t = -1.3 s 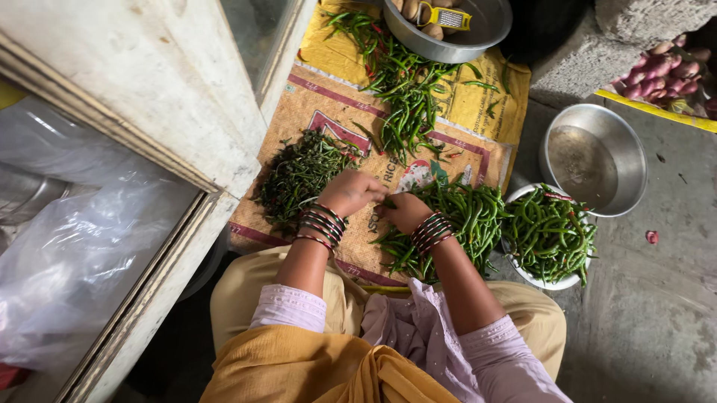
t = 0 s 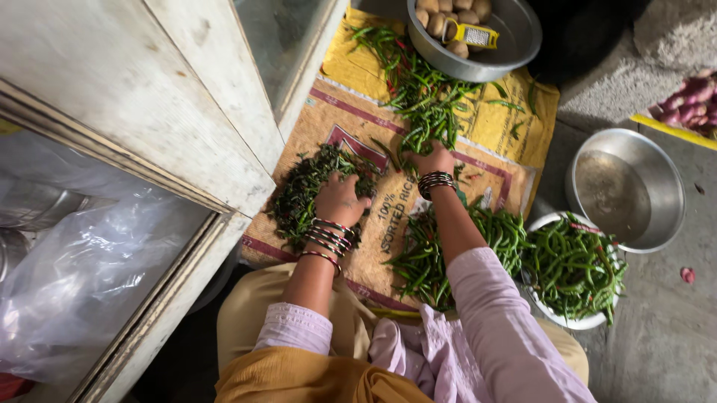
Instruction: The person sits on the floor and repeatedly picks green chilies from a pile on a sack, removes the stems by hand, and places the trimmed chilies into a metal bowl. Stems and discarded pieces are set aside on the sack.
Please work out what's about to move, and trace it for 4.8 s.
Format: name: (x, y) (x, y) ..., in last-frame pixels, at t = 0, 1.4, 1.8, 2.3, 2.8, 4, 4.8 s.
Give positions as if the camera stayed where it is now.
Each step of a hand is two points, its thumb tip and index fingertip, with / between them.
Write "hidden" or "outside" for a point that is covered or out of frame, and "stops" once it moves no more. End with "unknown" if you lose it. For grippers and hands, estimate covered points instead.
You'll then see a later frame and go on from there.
green chili: hidden hidden hidden (415, 186) (413, 189) (369, 195) (410, 186)
left hand: (369, 204)/(354, 177) (397, 204)/(397, 201) (363, 193)/(351, 174) (391, 197)/(385, 179) (392, 190)/(393, 187) (360, 191)/(365, 177) (358, 196)/(352, 188)
right hand: (408, 158)/(429, 151) (411, 225)/(405, 211) (425, 165)/(431, 165) (421, 169)/(420, 174) (414, 195)/(414, 195) (364, 206)/(372, 201) (391, 192)/(409, 197)

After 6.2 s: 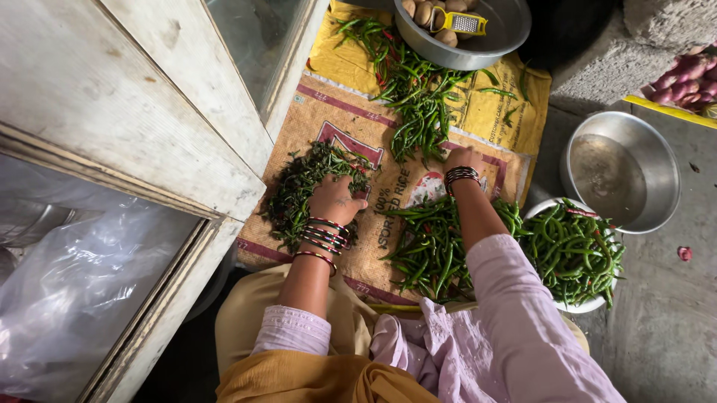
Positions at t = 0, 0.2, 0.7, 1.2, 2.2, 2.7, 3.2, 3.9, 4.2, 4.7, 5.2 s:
green chili: hidden hidden hidden hidden (359, 183) (371, 185) (351, 183) (338, 170) (337, 173) (358, 189) (343, 189)
left hand: (364, 205)/(347, 180) (375, 199)/(370, 176) (361, 214)/(361, 215) (353, 189)/(345, 197) (372, 189)/(352, 200) (363, 200)/(359, 200) (355, 188)/(350, 190) (334, 173)/(331, 179) (349, 178)/(337, 180) (361, 193)/(362, 188) (348, 189)/(347, 188)
right hand: (452, 157)/(454, 155) (424, 180)/(432, 183) (386, 206)/(386, 206) (382, 168)/(392, 153) (397, 190)/(395, 194) (383, 198)/(384, 188) (365, 187)/(367, 183) (375, 192)/(363, 182) (368, 187)/(367, 181) (372, 194)/(372, 183) (370, 201)/(367, 199)

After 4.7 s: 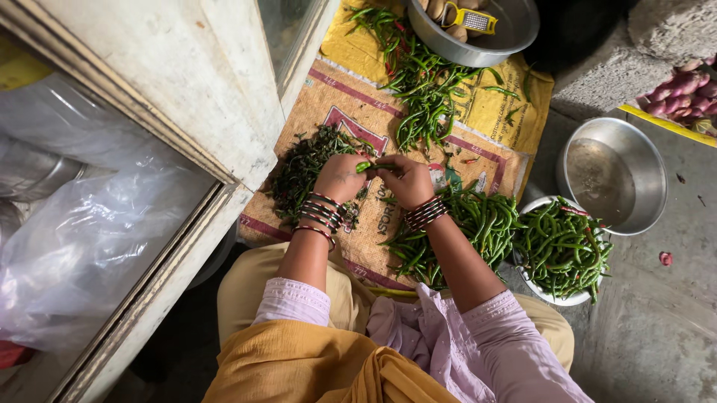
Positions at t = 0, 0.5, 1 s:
green chili: (365, 167) (350, 167) (346, 160)
left hand: (367, 171)/(369, 166) (355, 167)/(353, 167) (351, 161)/(340, 163)
right hand: (379, 172)/(379, 162) (374, 181)/(370, 180) (409, 148)/(404, 146)

